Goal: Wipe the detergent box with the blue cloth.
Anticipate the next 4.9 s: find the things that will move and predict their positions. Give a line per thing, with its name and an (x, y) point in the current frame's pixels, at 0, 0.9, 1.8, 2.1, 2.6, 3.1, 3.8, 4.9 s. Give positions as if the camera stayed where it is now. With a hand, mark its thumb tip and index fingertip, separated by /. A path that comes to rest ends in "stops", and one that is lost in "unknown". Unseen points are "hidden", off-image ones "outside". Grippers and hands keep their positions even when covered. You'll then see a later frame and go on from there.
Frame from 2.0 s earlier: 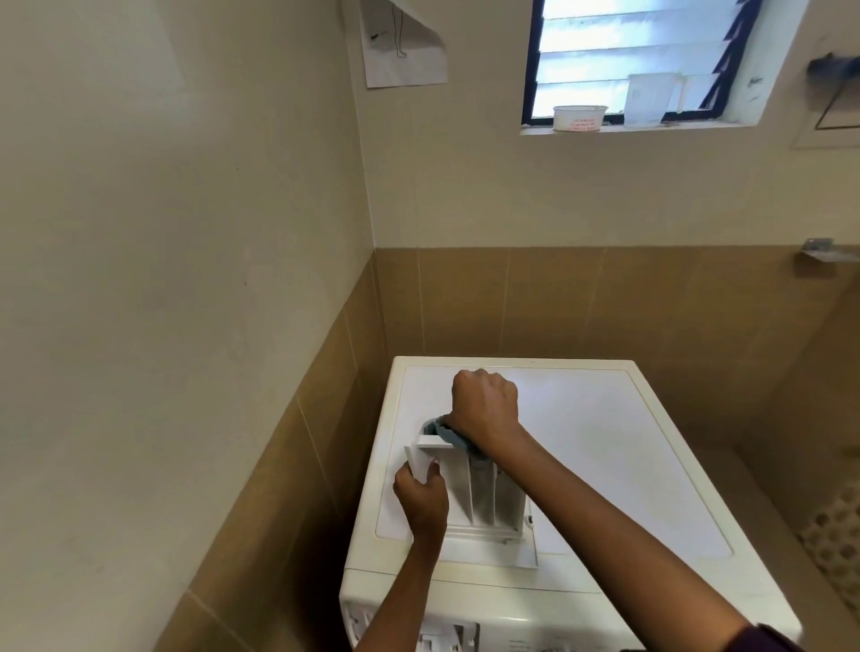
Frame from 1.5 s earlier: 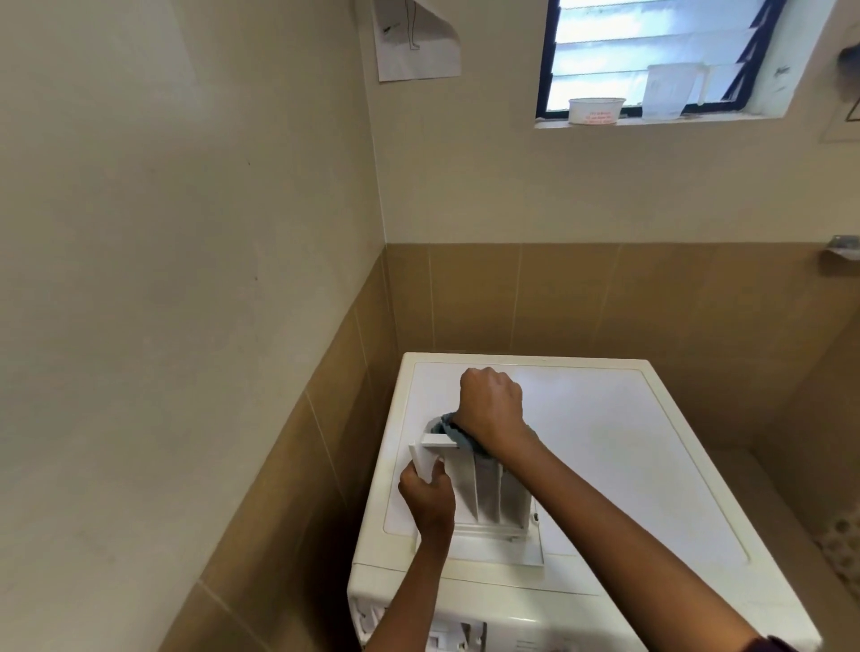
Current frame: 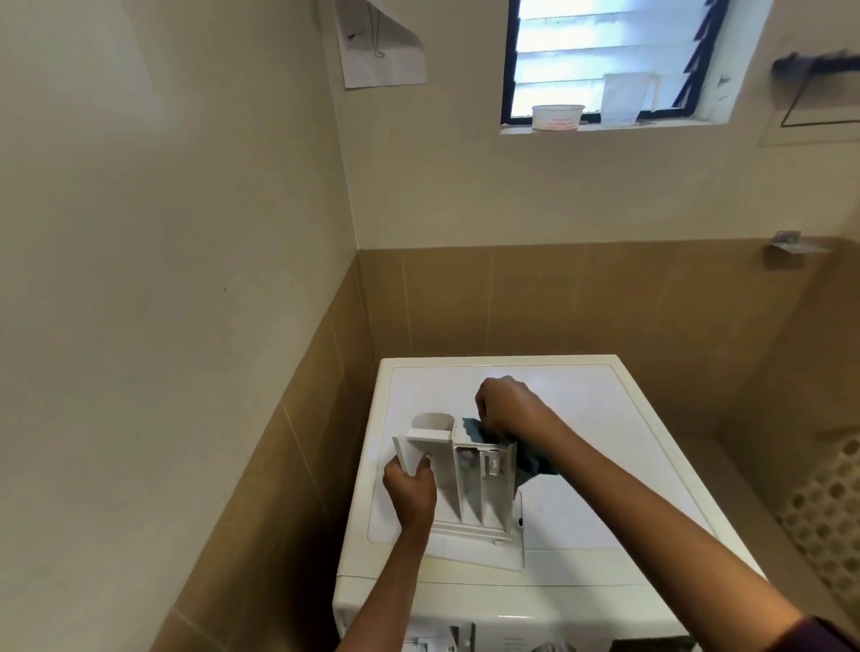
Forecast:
white detergent drawer: (460, 488) (465, 440) (474, 433) (457, 429) (459, 424) (679, 456) stops
blue cloth: (517, 450) (586, 418) (541, 430) (540, 445) (559, 414) (563, 371) (662, 368) (766, 439)
left hand: (432, 458)/(410, 453) (458, 394)/(468, 379) (404, 439)/(377, 453) (378, 433)/(371, 454) (388, 427)/(377, 442) (428, 397)/(393, 387) (623, 336)/(596, 312) outside
right hand: (489, 419)/(487, 418) (570, 381)/(560, 382) (534, 388)/(533, 380) (506, 399)/(515, 391) (545, 369)/(555, 369) (563, 307)/(555, 325) (754, 290)/(701, 299) outside/(839, 411)

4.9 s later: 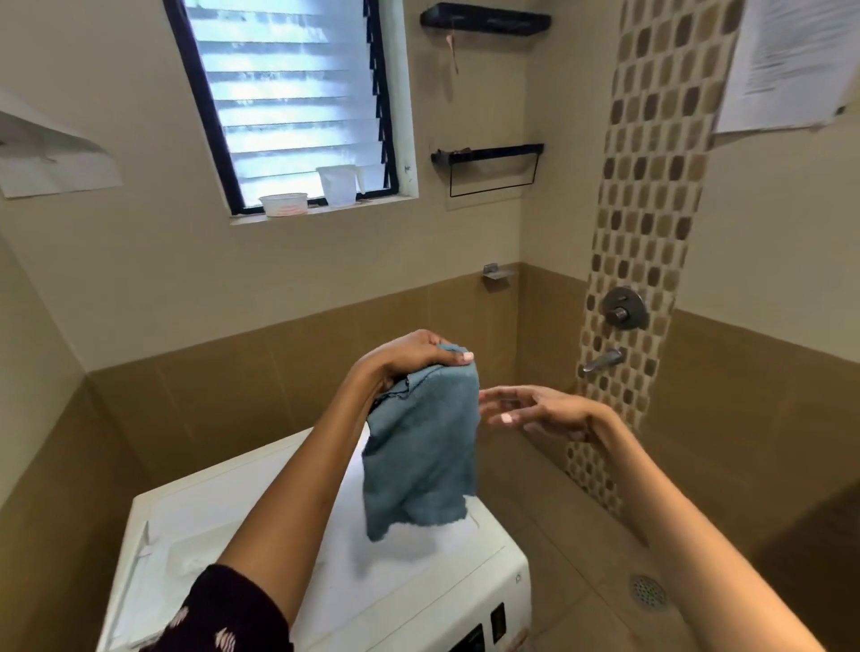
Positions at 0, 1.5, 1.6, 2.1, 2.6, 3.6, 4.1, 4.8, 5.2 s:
blue cloth: (422, 444) (637, 376) (642, 377) (619, 386) (637, 354) (834, 420) outside outside outside
left hand: (471, 356)/(462, 373) (581, 366)/(581, 376) (580, 362)/(581, 367) (572, 330)/(557, 333) (587, 333)/(566, 296) (743, 387)/(741, 390) outside outside outside
right hand: (492, 425)/(473, 400) (628, 338)/(621, 345) (636, 337)/(628, 346) (653, 360)/(668, 370) (664, 352)/(695, 314) outside outside outside outside

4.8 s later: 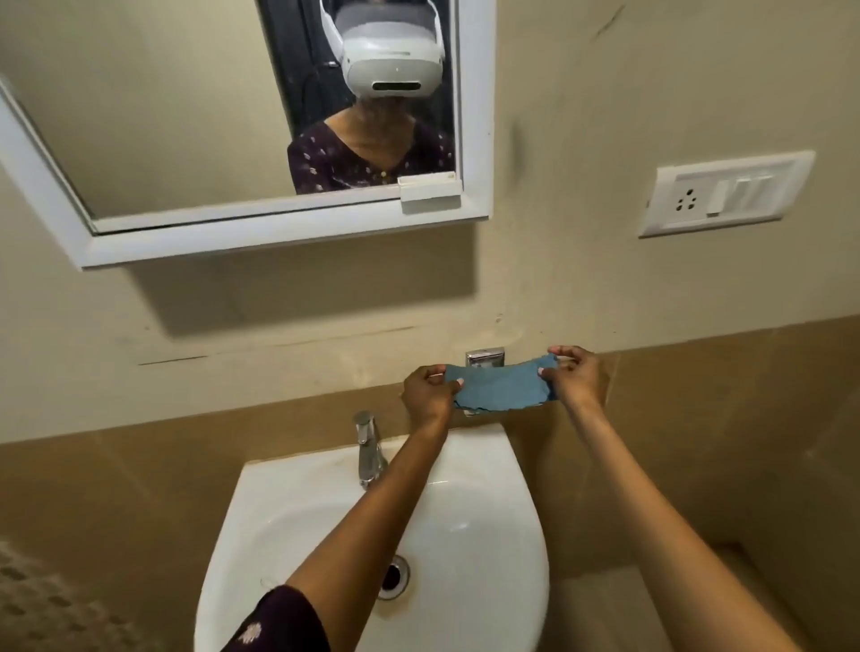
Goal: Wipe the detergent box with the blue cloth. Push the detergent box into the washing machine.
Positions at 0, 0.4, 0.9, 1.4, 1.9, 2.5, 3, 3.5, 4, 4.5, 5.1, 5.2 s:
blue cloth: (500, 386) (495, 389) (494, 403) hidden hidden hidden hidden hidden hidden hidden hidden hidden
left hand: (461, 384)/(448, 373) (458, 392)/(441, 383) (278, 404)/(283, 412) unknown
right hand: (544, 372)/(550, 351) (535, 381)/(542, 358) (358, 366)/(336, 356) unknown

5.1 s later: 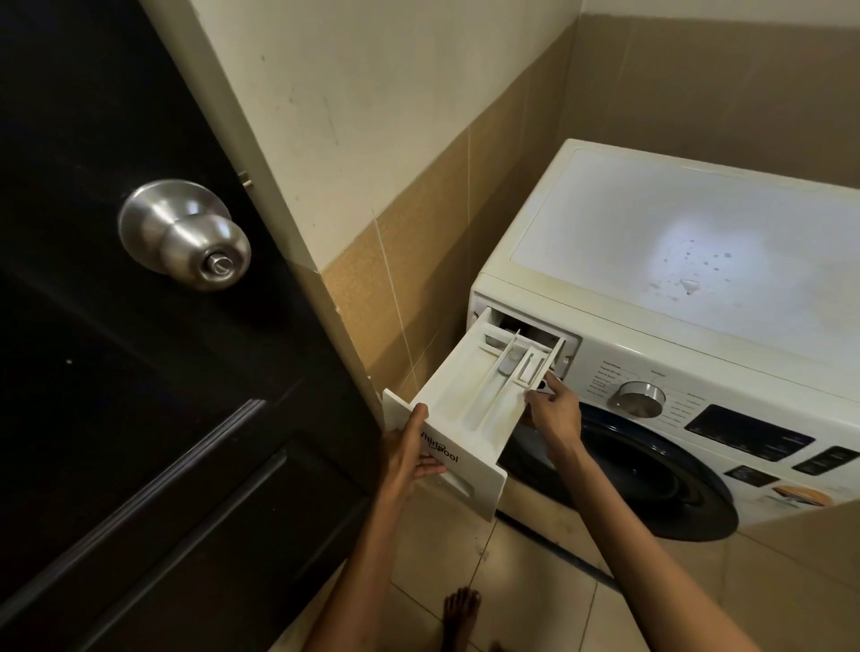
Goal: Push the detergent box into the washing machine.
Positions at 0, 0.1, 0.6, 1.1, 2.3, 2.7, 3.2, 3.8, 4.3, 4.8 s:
white detergent drawer: (478, 394) (479, 396) (481, 390) (484, 386) (508, 341) (520, 335) (516, 349) (515, 349) (522, 331) (523, 328)
left hand: (430, 413)/(422, 433) (431, 412)/(423, 434) (436, 405)/(427, 423) (438, 407)/(433, 423) (479, 344)/(498, 351) (493, 331)/(508, 335) (496, 360)/(497, 355) (495, 361)/(495, 356) (511, 334)/(514, 329) (513, 325)/(514, 326)
right hand: (527, 397)/(545, 373) (527, 400)/(547, 375) (533, 393)/(547, 368) (534, 390)/(538, 363) (533, 347)/(582, 285) (552, 300)/(562, 273) (573, 302)/(563, 280) stops

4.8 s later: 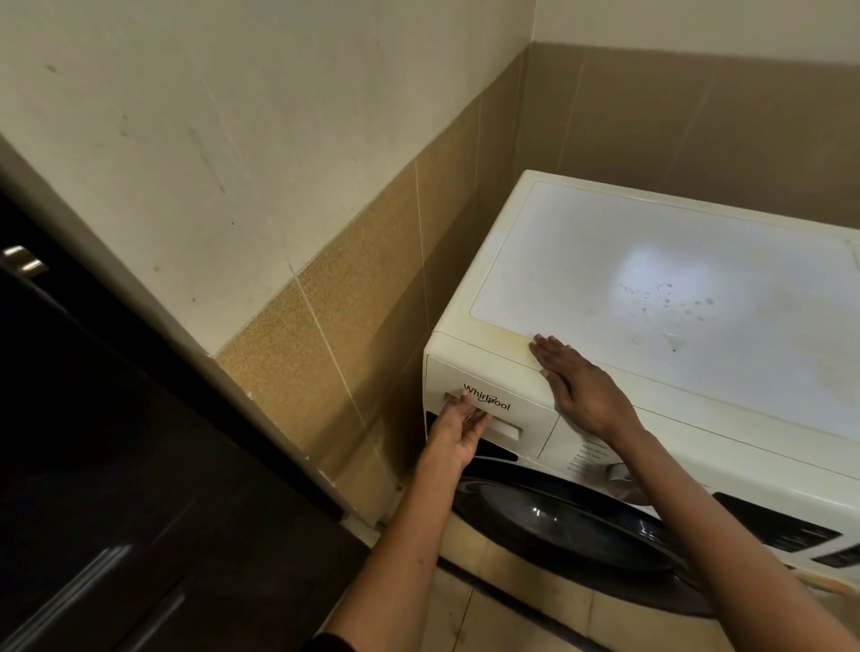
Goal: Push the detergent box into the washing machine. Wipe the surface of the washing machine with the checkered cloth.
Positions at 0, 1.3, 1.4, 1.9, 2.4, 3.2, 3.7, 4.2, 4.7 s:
left hand: (476, 394)/(478, 394) (478, 405)/(478, 398) (479, 403)/(480, 398) (531, 284)/(526, 295) outside unknown
right hand: (545, 368)/(532, 342) (545, 369)/(531, 341) (547, 368)/(534, 340) (635, 297)/(622, 280) unknown

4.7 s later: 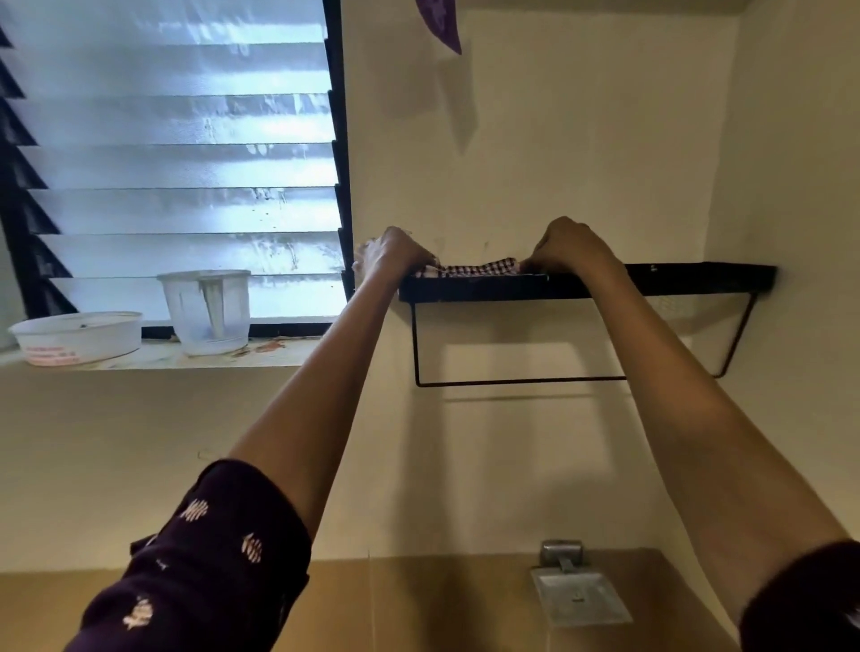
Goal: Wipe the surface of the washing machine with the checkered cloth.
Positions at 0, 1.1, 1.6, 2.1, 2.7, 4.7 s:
checkered cloth: (470, 269) (142, 435) hidden hidden hidden hidden
left hand: (445, 259)/(410, 263) (77, 270)/(123, 265) unknown
right hand: (520, 271)/(543, 264) (250, 258)/(238, 239) unknown

